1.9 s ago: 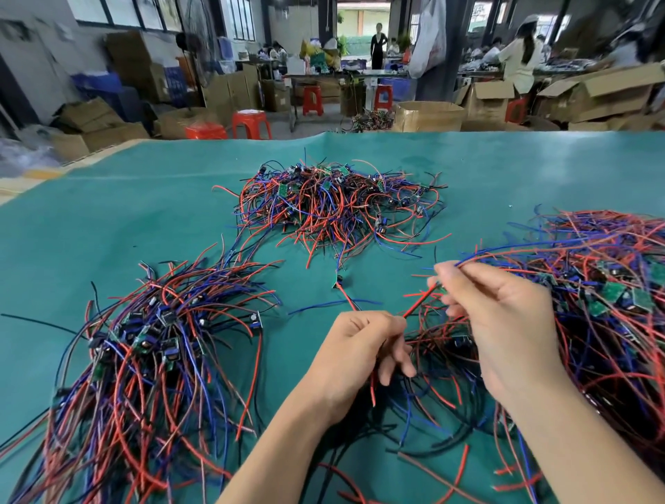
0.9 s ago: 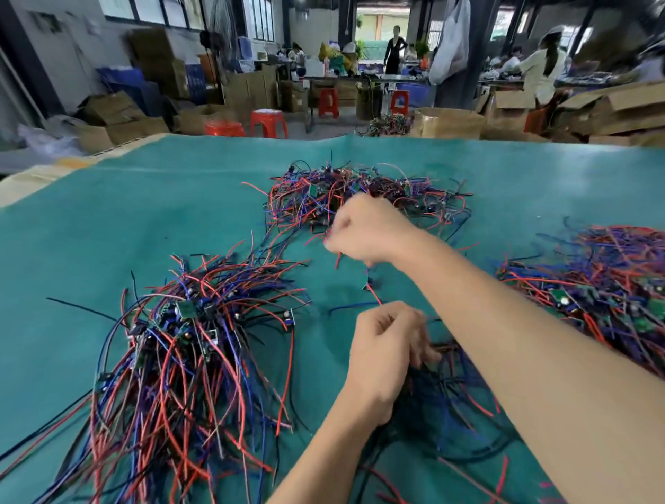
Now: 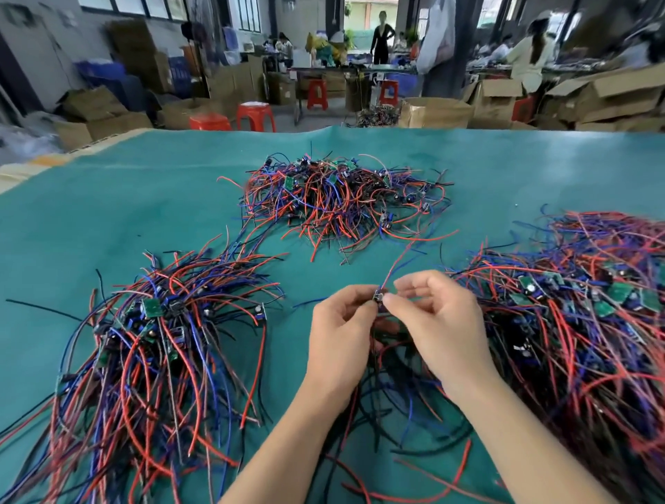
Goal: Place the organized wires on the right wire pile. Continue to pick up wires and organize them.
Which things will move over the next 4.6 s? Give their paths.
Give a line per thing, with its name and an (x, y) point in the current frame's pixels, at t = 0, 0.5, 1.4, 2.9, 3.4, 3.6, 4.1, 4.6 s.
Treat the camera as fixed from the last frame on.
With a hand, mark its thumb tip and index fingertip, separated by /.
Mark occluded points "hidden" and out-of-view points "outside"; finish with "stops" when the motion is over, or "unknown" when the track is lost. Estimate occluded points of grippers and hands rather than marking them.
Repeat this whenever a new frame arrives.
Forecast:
small green circuit board with wires: (379, 296) (401, 297) (387, 290) (155, 339) stops
small green circuit board with wires: hidden hidden hidden hidden (350, 236) (361, 226) (377, 302) (413, 309)
left hand: (371, 307)/(390, 298) (400, 305)/(400, 321) (380, 295)/(394, 307) (415, 326)/(418, 318) (404, 328)/(412, 312) (408, 330)/(414, 313) (363, 281)/(381, 294) (393, 323)/(395, 342)
right hand: (384, 300)/(391, 293) (391, 292)/(387, 298) (513, 242)/(506, 248) (268, 253)/(279, 253) (355, 237)/(355, 240) (371, 231)/(368, 233) (408, 322)/(390, 328) (413, 294)/(396, 297)

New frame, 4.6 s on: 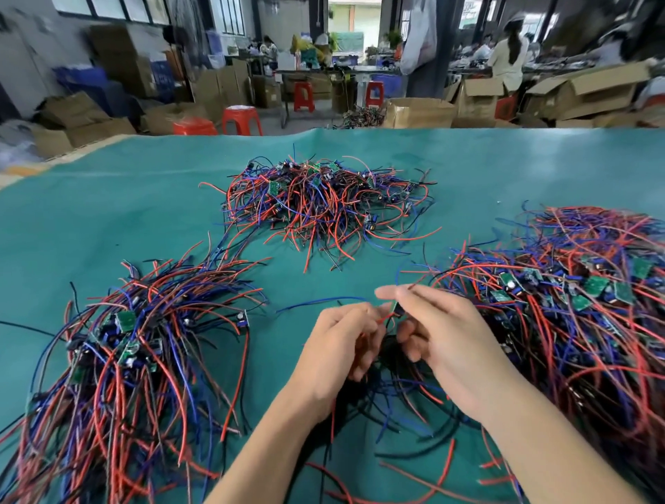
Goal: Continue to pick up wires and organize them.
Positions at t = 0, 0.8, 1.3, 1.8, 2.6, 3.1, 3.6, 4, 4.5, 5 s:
small green circuit board with wires: (396, 310) (410, 314) (414, 322) (395, 302) (513, 212) (216, 334) stops
small green circuit board with wires: hidden hidden hidden hidden hidden (319, 234) (358, 231) (369, 300) (406, 300) (427, 296)
left hand: (374, 325)/(376, 344) (404, 318)/(405, 346) (405, 323)/(406, 349) (391, 312)/(399, 333) (387, 340)/(407, 333) (385, 342)/(401, 326) (368, 320)/(381, 309) (365, 307)/(368, 298) (380, 310)/(394, 311) (392, 299)/(403, 326)
right hand: (394, 295)/(377, 299) (412, 286)/(415, 300) (544, 239)/(528, 250) (388, 293)/(385, 292) (516, 177)/(507, 197) (315, 240)/(326, 240) (376, 238)/(382, 243) (365, 358)/(378, 374) (403, 291)/(396, 290) (415, 276)/(409, 295)

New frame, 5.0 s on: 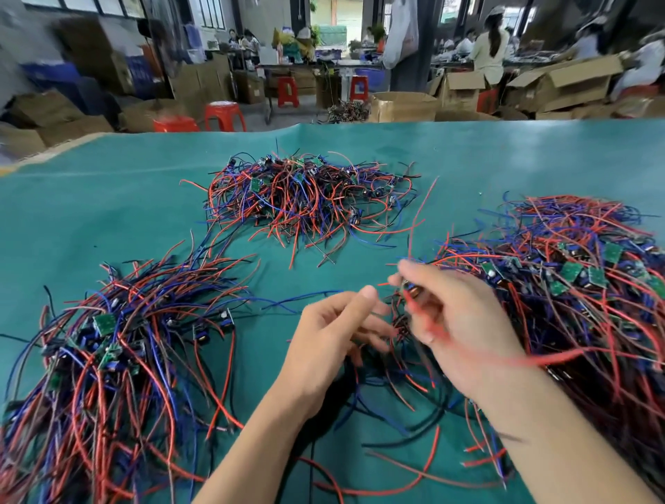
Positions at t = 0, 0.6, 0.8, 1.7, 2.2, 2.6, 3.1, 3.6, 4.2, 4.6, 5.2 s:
small green circuit board with wires: (408, 287) (390, 301) (395, 307) (373, 292) (444, 254) (420, 200) hidden hidden hidden hidden hidden
small green circuit board with wires: hidden hidden hidden hidden hidden hidden (303, 237) (358, 226) (407, 196) (378, 295) (379, 303)
left hand: (375, 291)/(387, 318) (381, 307)/(390, 330) (384, 312)/(390, 335) (363, 300)/(374, 317) (385, 319)/(398, 333) (379, 320)/(394, 331) (375, 329)/(389, 330) (376, 328)/(389, 329) (351, 291)/(348, 270) (364, 297)/(383, 299) (379, 310)/(388, 311)
right hand: (396, 268)/(391, 286) (393, 283)/(384, 292) (411, 269)/(414, 285) (383, 276)/(383, 296) (439, 241)/(437, 256) (421, 160)/(414, 186) (298, 241)/(302, 238) (365, 233)/(360, 225) (426, 219)/(409, 192) (372, 315)/(359, 311) (378, 292)/(370, 297)

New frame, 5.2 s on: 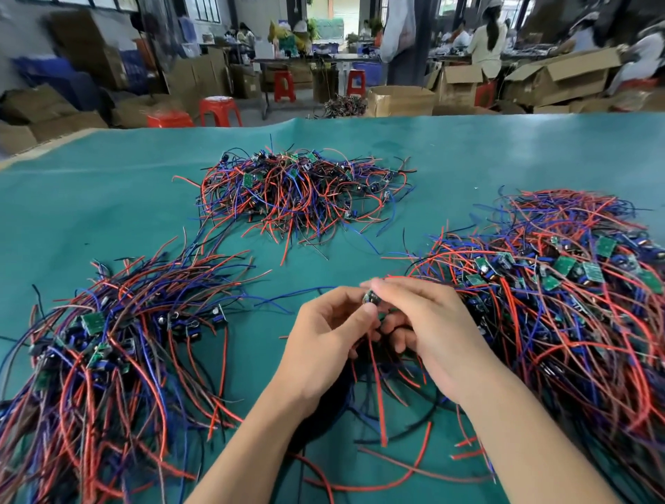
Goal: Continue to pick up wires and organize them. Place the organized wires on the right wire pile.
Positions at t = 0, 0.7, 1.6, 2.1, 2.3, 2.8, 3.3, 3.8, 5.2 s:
small green circuit board with wires: (372, 299) (389, 311) (433, 253) (565, 263) hidden hidden hidden hidden hidden
small green circuit board with wires: hidden hidden hidden hidden hidden (348, 222) (362, 259) (353, 293) (369, 303)
left hand: (371, 306)/(380, 306) (375, 315)/(386, 326) (381, 314)/(376, 331) (381, 318)/(386, 325) (379, 322)/(386, 325) (375, 324)/(384, 325) (337, 279)/(360, 286) (342, 292)/(360, 290) (381, 314)/(378, 305)
right hand: (370, 287)/(363, 293) (480, 237)/(467, 248) (422, 252)/(415, 263) (538, 195)/(567, 213) (451, 211)/(457, 220) (357, 226)/(338, 220) (352, 271)/(358, 248) (357, 309)/(359, 289) (368, 287)/(370, 289)

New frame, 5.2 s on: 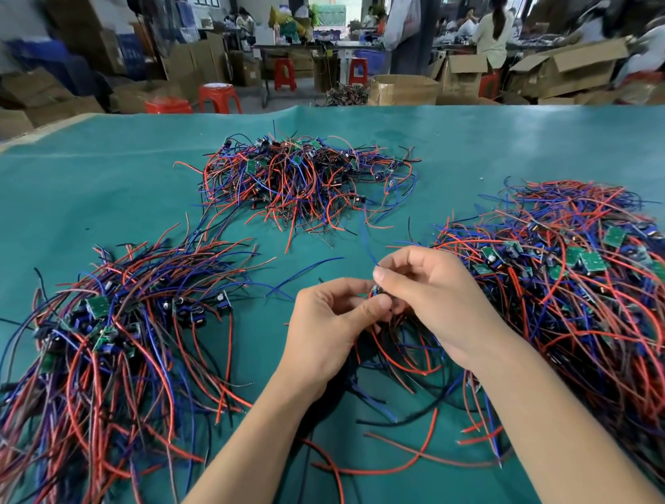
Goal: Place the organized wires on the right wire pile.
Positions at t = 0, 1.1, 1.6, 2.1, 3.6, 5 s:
small green circuit board with wires: (376, 290) (399, 253) (602, 173) hidden hidden hidden
small green circuit board with wires: hidden hidden hidden hidden (384, 277) (370, 287)
left hand: (388, 301)/(385, 292) (379, 293)/(377, 306) (384, 299)/(384, 314) (374, 296)/(381, 304) (367, 297)/(386, 319) (366, 284)/(377, 301)
right hand: (375, 274)/(377, 277) (380, 257)/(388, 248) (606, 149)/(597, 159) (343, 229)/(357, 220) (392, 257)/(384, 248) (368, 266)/(369, 286)

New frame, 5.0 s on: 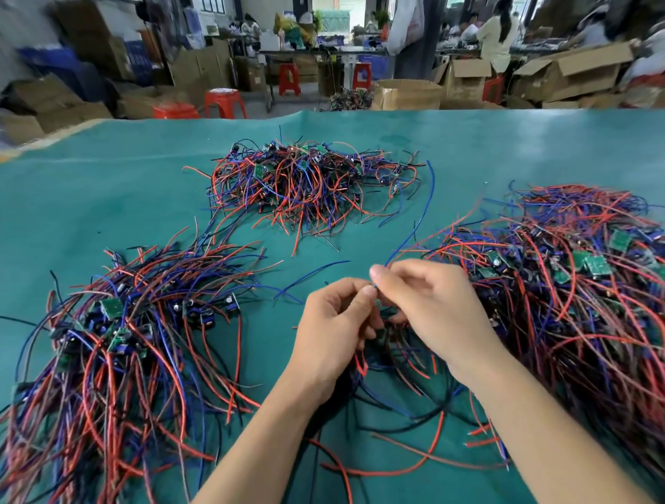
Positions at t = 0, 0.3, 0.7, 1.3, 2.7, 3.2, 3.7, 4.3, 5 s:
small green circuit board with wires: (376, 291) (408, 261) (533, 206) (144, 311) hidden hidden hidden hidden hidden
small green circuit board with wires: hidden hidden hidden hidden (339, 198) (354, 255) (372, 281) (386, 286) (385, 291)
left hand: (372, 288)/(383, 305) (387, 297)/(395, 315) (386, 305)/(399, 320) (386, 311)/(389, 303) (375, 308)/(383, 298) (332, 265)/(355, 274) (370, 288)/(380, 275) (382, 282)/(379, 306) (387, 286)/(382, 321)
right hand: (375, 270)/(375, 289) (397, 258)/(399, 275) (551, 185)/(542, 190) (225, 246)/(228, 247) (343, 210)/(341, 204) (401, 278)/(376, 281) (385, 274)/(381, 284) (394, 269)/(383, 272) (390, 279)/(383, 286)

